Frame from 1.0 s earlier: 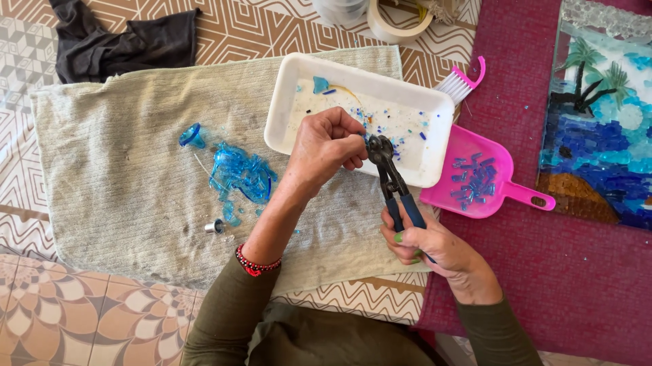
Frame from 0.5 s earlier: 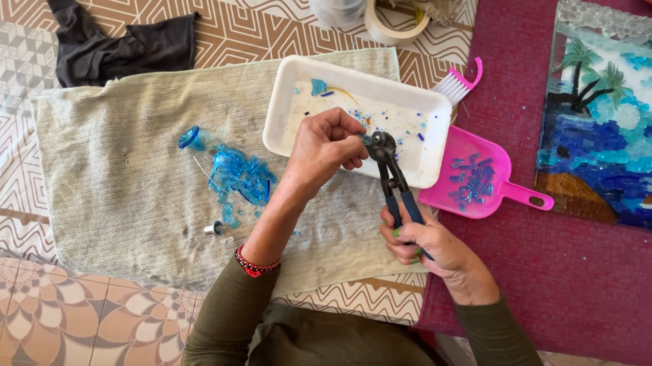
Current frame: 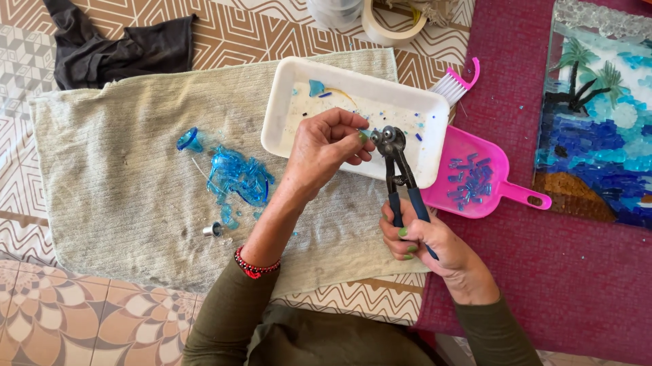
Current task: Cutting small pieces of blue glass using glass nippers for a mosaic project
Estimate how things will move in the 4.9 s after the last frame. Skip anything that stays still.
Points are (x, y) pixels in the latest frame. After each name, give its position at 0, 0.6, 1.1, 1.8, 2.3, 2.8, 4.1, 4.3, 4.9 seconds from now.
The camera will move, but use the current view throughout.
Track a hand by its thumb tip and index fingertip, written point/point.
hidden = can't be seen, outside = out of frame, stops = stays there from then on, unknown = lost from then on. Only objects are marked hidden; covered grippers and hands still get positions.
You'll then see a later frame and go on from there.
small blue glass piece: (368, 133) (372, 140) (369, 141) (372, 129) (364, 126) (374, 120) (364, 119) (373, 125) (381, 134)
left hand: (361, 140)/(368, 126) (367, 145)/(368, 143) (366, 146)/(367, 144) (366, 126)/(374, 122) (366, 125)/(365, 117) (368, 121)/(365, 119) (359, 117)/(360, 111) (364, 119)/(366, 112) (381, 140)/(377, 132)

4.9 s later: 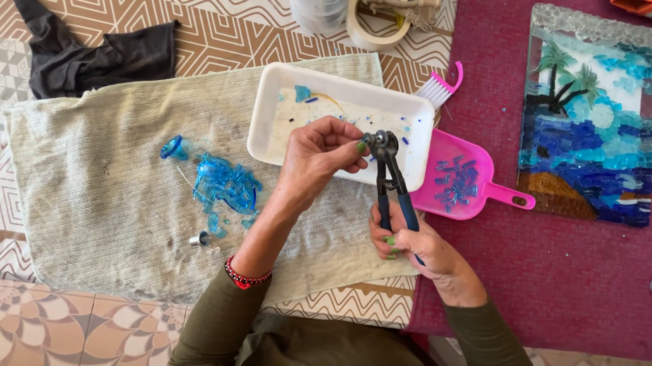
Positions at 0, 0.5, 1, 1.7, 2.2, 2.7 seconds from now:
glass nippers with blue handles: (391, 184) (385, 190) (383, 191) (380, 193) (386, 187) (395, 183)
small blue glass piece: (367, 139) (361, 146) (358, 147) (355, 149) (361, 138) (358, 132)
left hand: (367, 145)/(363, 137) (359, 152)/(358, 145) (354, 154)/(355, 148) (352, 154)/(353, 149) (359, 144)/(359, 136) (361, 143)/(358, 125)
right hand: (389, 244)/(372, 218) (386, 251)/(368, 222) (385, 250)/(367, 224) (384, 252)/(367, 229) (391, 244)/(377, 226) (400, 243)/(385, 226)

